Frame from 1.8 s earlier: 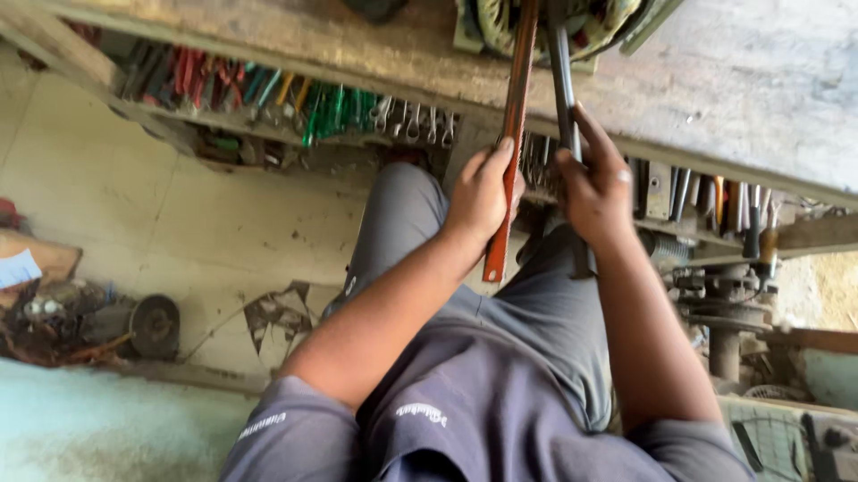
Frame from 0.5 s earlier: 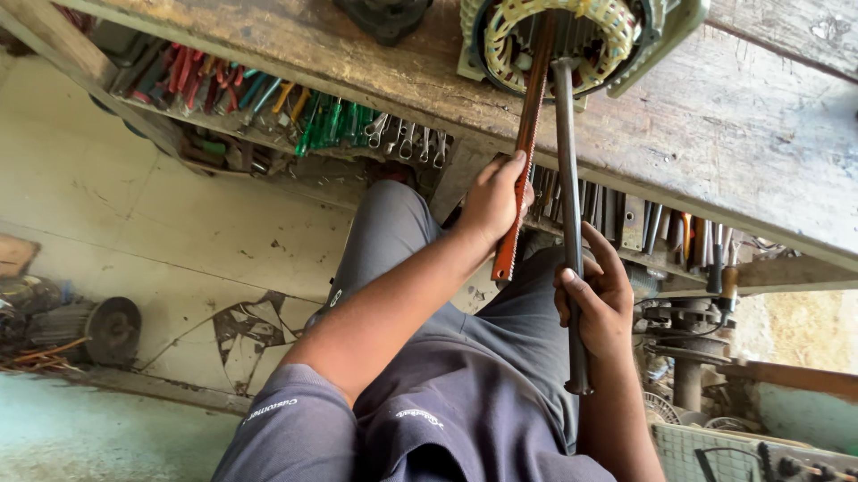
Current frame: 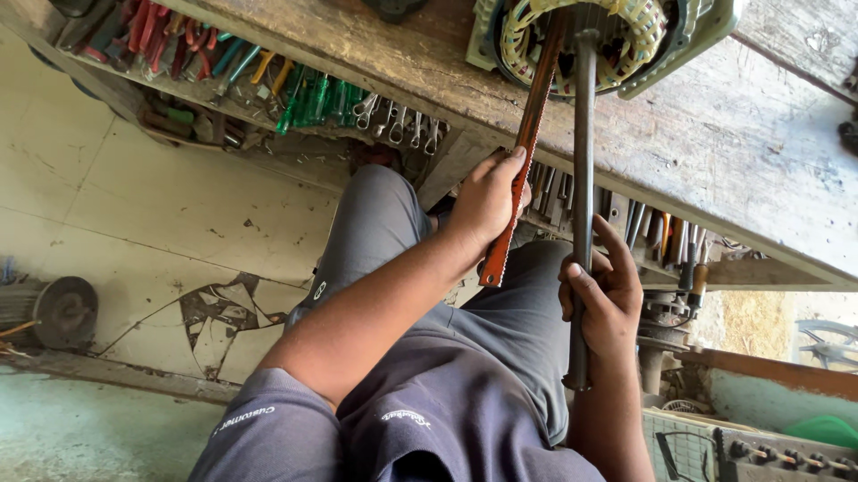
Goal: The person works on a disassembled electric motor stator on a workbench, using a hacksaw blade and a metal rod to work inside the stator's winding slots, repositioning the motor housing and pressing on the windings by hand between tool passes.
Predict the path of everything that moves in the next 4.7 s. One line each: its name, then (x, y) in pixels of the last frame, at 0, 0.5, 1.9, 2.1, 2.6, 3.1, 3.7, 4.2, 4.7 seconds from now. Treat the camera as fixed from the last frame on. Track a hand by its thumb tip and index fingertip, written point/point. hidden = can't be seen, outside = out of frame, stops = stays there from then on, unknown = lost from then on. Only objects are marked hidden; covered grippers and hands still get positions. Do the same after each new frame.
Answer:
orange hacksaw blade: (528, 131) (529, 135) (524, 143) (529, 148) (530, 144) (526, 155) (520, 162) (539, 141) (543, 132)
dark metal rod: (583, 208) (582, 204) (575, 182) (573, 171) (587, 174) (591, 178) (578, 176) (582, 150) (614, 148)
left hand: (518, 151)/(527, 177) (519, 156)/(528, 185) (512, 163)/(521, 194) (519, 166)/(528, 192) (519, 167)/(530, 189) (515, 172)/(524, 198) (506, 185)/(516, 208) (529, 160)/(541, 188) (534, 151)/(544, 178)
right hand: (572, 269)/(595, 219) (570, 267)/(594, 217) (567, 232)/(592, 189) (569, 233)/(595, 187) (573, 230)/(600, 184) (574, 231)/(604, 184) (571, 233)/(590, 185) (582, 202)/(609, 156) (594, 167)/(613, 121)

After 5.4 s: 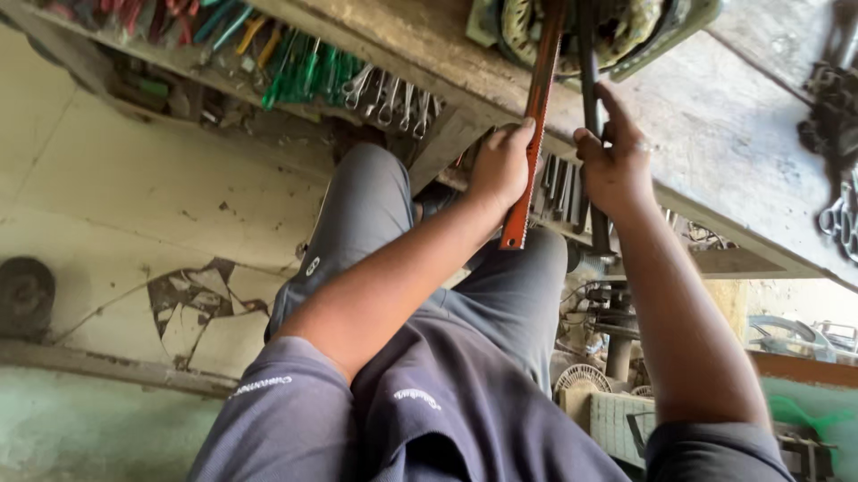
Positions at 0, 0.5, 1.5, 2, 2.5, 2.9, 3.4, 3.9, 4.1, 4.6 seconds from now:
orange hacksaw blade: (538, 104) (526, 126) (617, 159) (700, 64) (708, 56) stops
dark metal rod: (591, 107) (601, 157) (704, 181) (700, 95) (716, 92) stops
left hand: (527, 123)/(535, 147) (514, 148)/(524, 168) (593, 178)/(572, 181) (641, 141)/(650, 115) (511, 95)/(530, 44) (502, 92)/(518, 57) (508, 80)/(517, 60) (506, 81)/(509, 71) stops
right hand: (593, 130)/(614, 85) (585, 186)/(606, 141) (685, 203)/(711, 179) (682, 122)/(703, 106) (521, 85)/(549, 26) (516, 85)/(538, 29) (515, 74)/(543, 18) (514, 73)/(537, 27) (515, 75)/(537, 29) (515, 80)/(536, 30)

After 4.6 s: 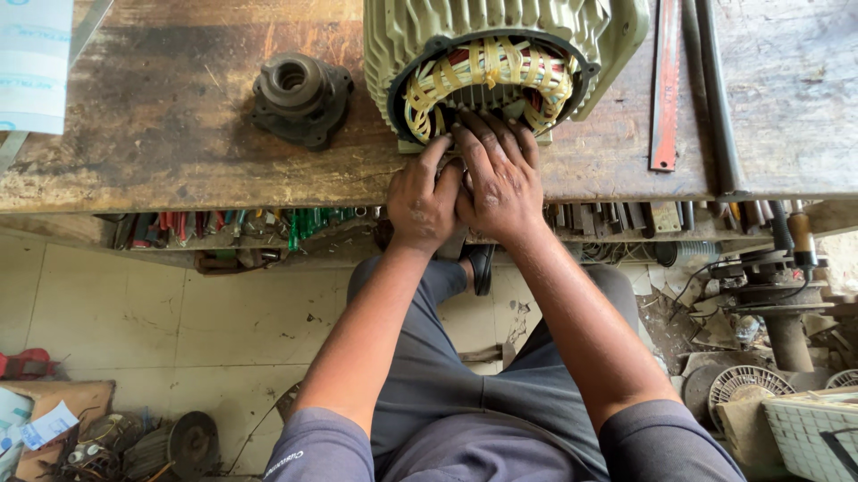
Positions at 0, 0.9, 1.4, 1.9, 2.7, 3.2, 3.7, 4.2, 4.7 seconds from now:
left hand: (458, 173)/(458, 161) (459, 174)/(454, 165) (457, 172)/(454, 163) (456, 164)/(456, 152) (465, 143)/(464, 118) (470, 153)/(473, 137) (457, 141)/(449, 108) (453, 149)/(457, 129) (450, 153)/(454, 134)
right hand: (462, 174)/(459, 122) (460, 169)/(459, 126) (462, 172)/(460, 126) (465, 169)/(464, 117) (472, 154)/(473, 101) (478, 152)/(482, 104) (458, 153)/(462, 104) (459, 153)/(460, 104) (462, 160)/(463, 108)

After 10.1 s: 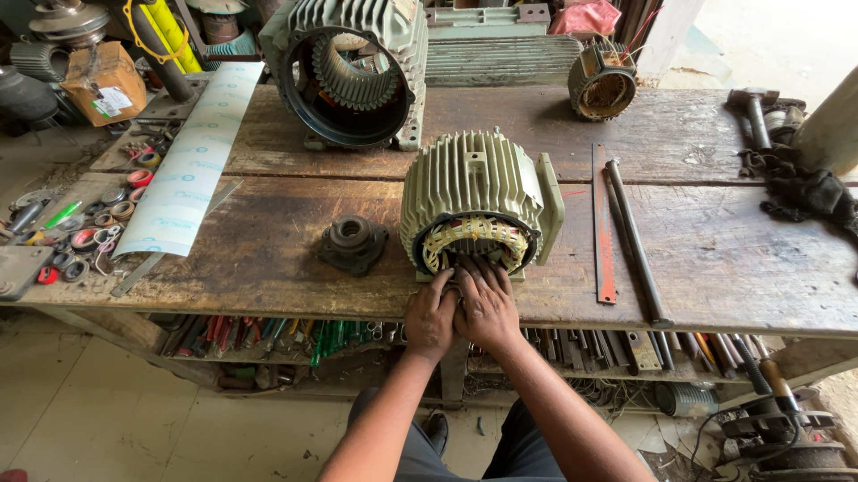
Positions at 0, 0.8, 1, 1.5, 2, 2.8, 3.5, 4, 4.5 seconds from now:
orange hacksaw blade: (602, 222) (602, 222) (602, 222) (602, 222) (602, 222) (602, 222) (592, 256) (564, 327) (500, 415)
dark metal rod: (634, 241) (634, 241) (634, 241) (634, 241) (634, 241) (636, 243) (655, 242) (679, 266) (641, 433)
left hand: (453, 301)/(455, 292) (454, 303)/(453, 290) (455, 302)/(454, 290) (453, 299)/(456, 289) (458, 302)/(457, 291) (499, 330)/(490, 324) (598, 364)/(586, 327) (556, 374)/(560, 370) (470, 476)/(469, 474)
right hand: (460, 299)/(460, 263) (460, 299)/(461, 265) (461, 300)/(462, 263) (461, 300)/(462, 263) (461, 303)/(462, 262) (628, 283)/(659, 266) (663, 256)/(650, 261) (670, 298)/(666, 288) outside/(648, 435)

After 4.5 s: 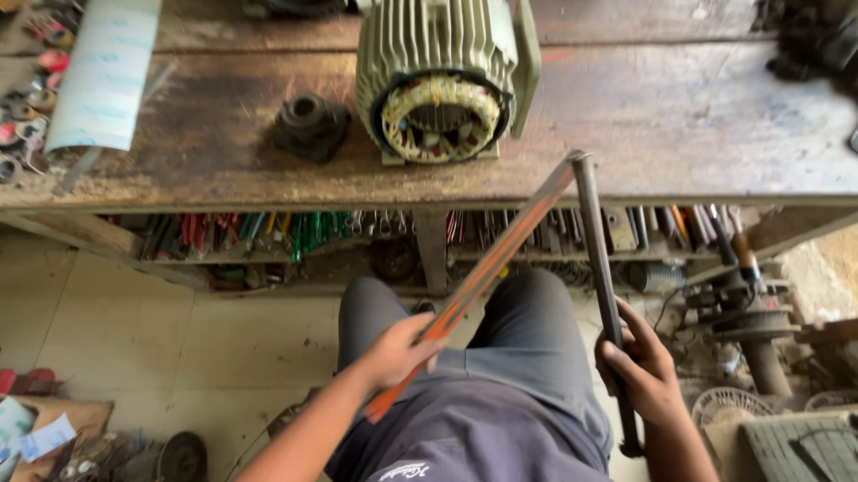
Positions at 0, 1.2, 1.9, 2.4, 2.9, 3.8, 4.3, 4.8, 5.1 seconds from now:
orange hacksaw blade: (472, 288) (430, 237) (455, 211) (456, 208) (455, 209) (458, 214) (465, 217) stops
dark metal rod: (605, 295) (513, 268) (508, 219) (507, 213) (500, 212) (500, 209) (498, 209) (515, 207) (510, 192)
left hand: (444, 342)/(444, 341) (427, 243)/(435, 263) (452, 202)/(466, 218) (454, 199)/(467, 217) (454, 202)/(467, 219) (456, 211)/(469, 222) (462, 216)/(476, 229) stops
right hand: (606, 348)/(613, 299) (527, 317)/(532, 258) (516, 251)/(518, 196) (519, 250)/(522, 195) (515, 247)/(514, 194) (518, 249)/(510, 200) (520, 242)/(516, 192) (530, 240)/(531, 189) (517, 211)/(519, 165)

